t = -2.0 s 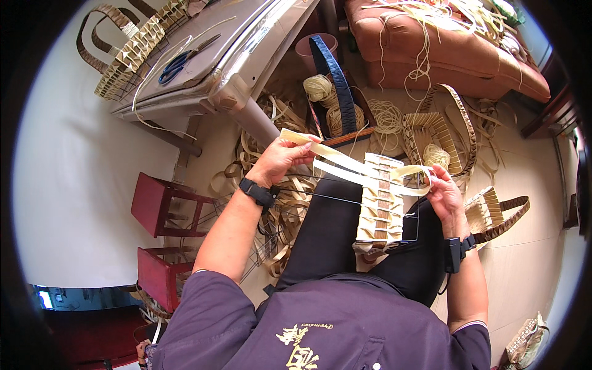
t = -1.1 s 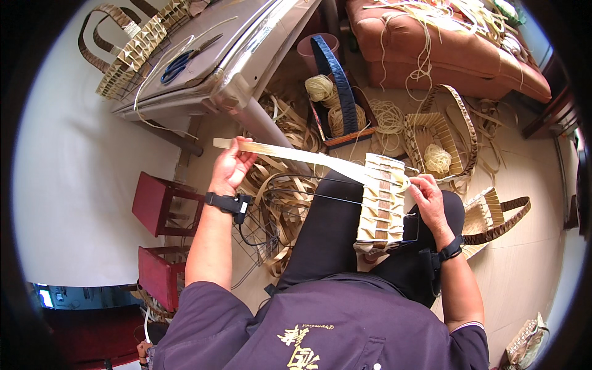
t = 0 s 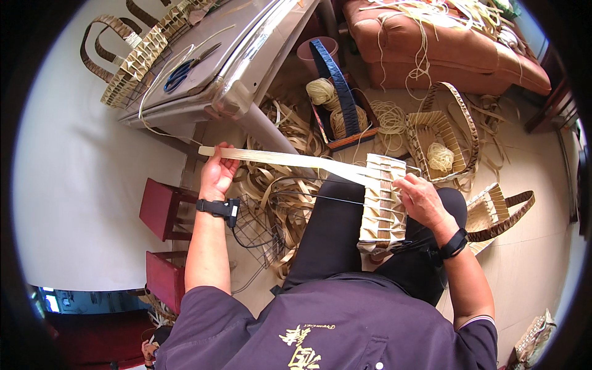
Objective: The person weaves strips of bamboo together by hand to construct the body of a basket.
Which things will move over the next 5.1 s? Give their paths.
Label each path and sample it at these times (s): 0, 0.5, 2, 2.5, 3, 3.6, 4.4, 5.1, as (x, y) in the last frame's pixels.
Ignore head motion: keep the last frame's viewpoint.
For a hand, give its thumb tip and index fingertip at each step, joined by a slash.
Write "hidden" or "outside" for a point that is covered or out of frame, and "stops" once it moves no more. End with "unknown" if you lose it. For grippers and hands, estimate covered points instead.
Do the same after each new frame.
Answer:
partly woven wire-frame basket: (384, 203) (385, 203) (385, 204) (384, 204) (385, 204) (384, 203) (375, 231) (375, 231)
long cream weaving strip: (294, 160) (295, 158) (317, 164) (318, 165) (291, 156) (259, 154) (463, 236) (502, 197)
left hand: (223, 156)/(232, 154) (258, 160)/(267, 158) (260, 161)/(268, 160) (250, 161)/(258, 159) (216, 152)/(226, 146) (154, 159)/(163, 155) (456, 220)/(470, 203) (432, 186)/(430, 199)
right hand: (412, 197)/(404, 188) (417, 195)/(411, 189) (445, 200)/(441, 200) (467, 196)/(456, 178) (437, 202)/(425, 190) (427, 201)/(424, 191) (456, 264)/(478, 195) unknown

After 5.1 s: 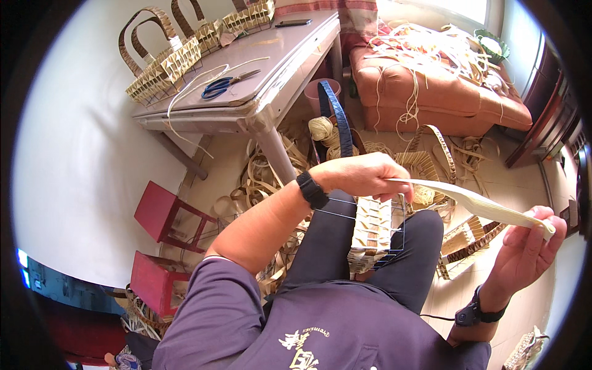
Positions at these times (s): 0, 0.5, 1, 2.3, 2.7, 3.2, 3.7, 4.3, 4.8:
long cream weaving strip: (467, 198) (459, 188) (416, 161) (299, 178) (302, 186) (302, 169) (300, 172) (405, 204) (434, 219)
left hand: (415, 198)/(414, 210) (435, 180)/(451, 177) (409, 161)/(406, 157) (363, 204)/(359, 197) (369, 202)/(364, 201) (374, 201)/(376, 193) (372, 200)/(374, 193) (344, 205)/(338, 189) (361, 199)/(353, 191)
right hand: (546, 229)/(549, 226) (483, 215)/(497, 222) (435, 168)/(436, 173) (386, 197)/(388, 197) (388, 198)/(390, 196) (391, 203)/(389, 201) (387, 209)/(388, 208) (468, 222)/(468, 219) (495, 243)/(496, 240)

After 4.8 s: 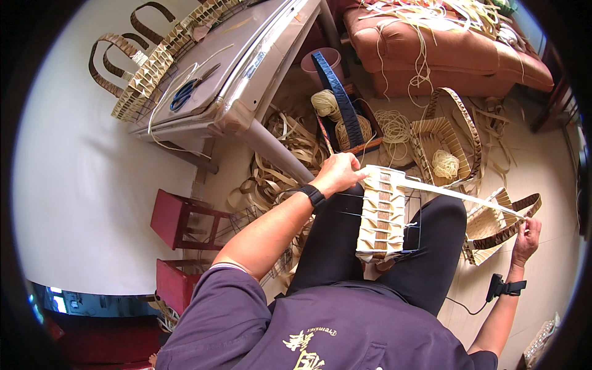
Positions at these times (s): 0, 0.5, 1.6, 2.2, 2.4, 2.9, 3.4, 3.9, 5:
long cream weaving strip: (458, 195) (467, 199) (489, 195) (485, 197) (479, 199) (479, 197) (470, 200) (479, 212) (403, 216)
left hand: (372, 181)/(362, 172) (387, 179)/(387, 176) (383, 192)/(365, 190) (378, 179)/(373, 177) (370, 178)/(362, 174) (417, 176)/(424, 170) (389, 172)/(370, 169) (376, 192)/(374, 177) (377, 218)/(372, 206)
right hand: (524, 226)/(526, 223) (538, 236)/(540, 231) (549, 247)/(552, 241) (545, 241)/(549, 231) (542, 239)/(547, 227) (551, 220)/(553, 206) (560, 219)/(562, 203) (566, 193)/(567, 187) (422, 223)/(423, 222)

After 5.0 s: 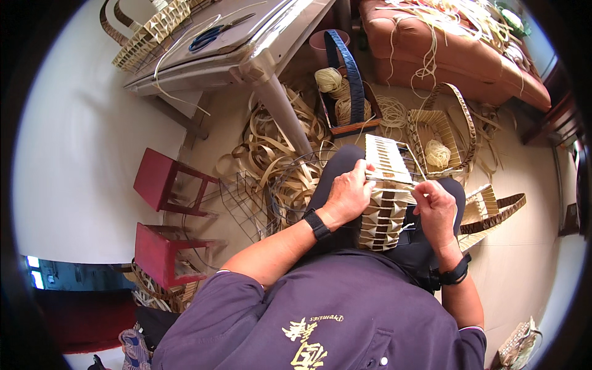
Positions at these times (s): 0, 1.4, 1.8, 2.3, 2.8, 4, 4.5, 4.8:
long cream weaving strip: (405, 188) (400, 198) (402, 202) (432, 214) (405, 203) (311, 181) (328, 185) (324, 180)
left hand: (379, 188)/(375, 176) (389, 206)/(388, 192) (387, 215)/(385, 204) (378, 207)/(372, 205) (349, 199)/(352, 197) (236, 176)/(238, 173) (359, 218)/(356, 215) (375, 208)/(374, 207)
right hand: (422, 196)/(423, 195) (425, 206)/(430, 206) (427, 206)/(431, 207) (455, 195)/(455, 192) (457, 178)/(425, 192) (437, 215)/(428, 205) (416, 221)/(419, 206) (415, 222)/(417, 208)

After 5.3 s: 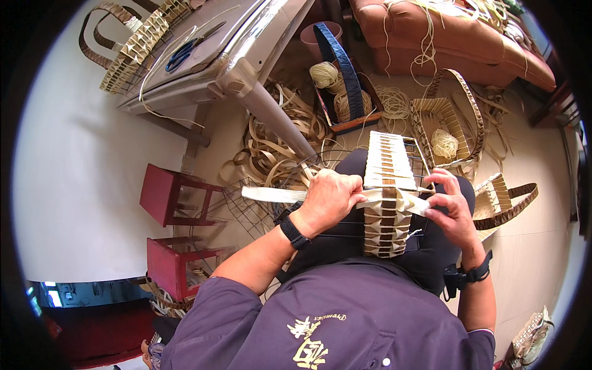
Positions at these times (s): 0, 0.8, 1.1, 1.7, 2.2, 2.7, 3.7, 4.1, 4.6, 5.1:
long cream weaving strip: (301, 196) (355, 194) (360, 195) (334, 185) (295, 172) (293, 173) (284, 182) (320, 189) (345, 201) (349, 198)
left hand: (372, 206)/(361, 201) (356, 207)/(365, 197) (353, 206)/(368, 196) (337, 204)/(341, 194) (245, 140)/(249, 130) (196, 120)/(187, 103) (198, 152)/(203, 142) (280, 130)/(283, 109) (389, 180)/(378, 182) (379, 186)/(379, 177)
right hand: (432, 218)/(437, 214) (414, 214)/(400, 190) (421, 208)/(402, 191) (423, 206)/(407, 190) (425, 208)/(409, 191) (422, 207)/(407, 188) (393, 223)/(366, 195) (389, 224)/(366, 192) (407, 212)/(401, 178) (410, 207)/(405, 179)

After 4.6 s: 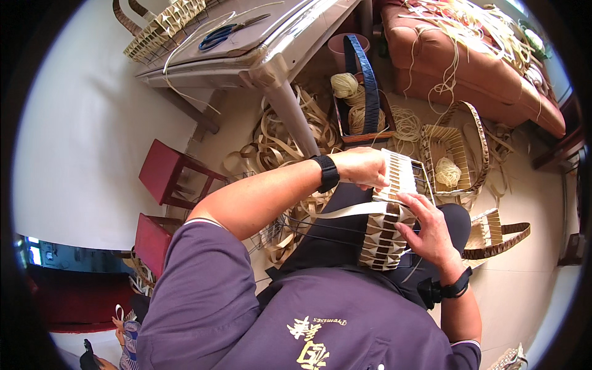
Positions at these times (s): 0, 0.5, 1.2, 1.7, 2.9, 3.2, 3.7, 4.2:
long cream weaving strip: (350, 210) (352, 208) (353, 208) (359, 208) (443, 203) (449, 203) (471, 163) (451, 206)
left hand: (393, 198)/(383, 197) (383, 202)/(384, 193) (385, 203)/(395, 201) (398, 199)/(407, 194) (383, 217)/(385, 199) (387, 218)/(387, 199) (387, 212)/(385, 196) (376, 216)/(376, 201)
right hand: (407, 230)/(407, 197) (410, 226)/(410, 199) (420, 215)/(415, 203) (423, 204)/(414, 202) (511, 222)/(511, 217) (520, 222)/(520, 216) (472, 220)/(500, 199) (428, 223)/(425, 219)

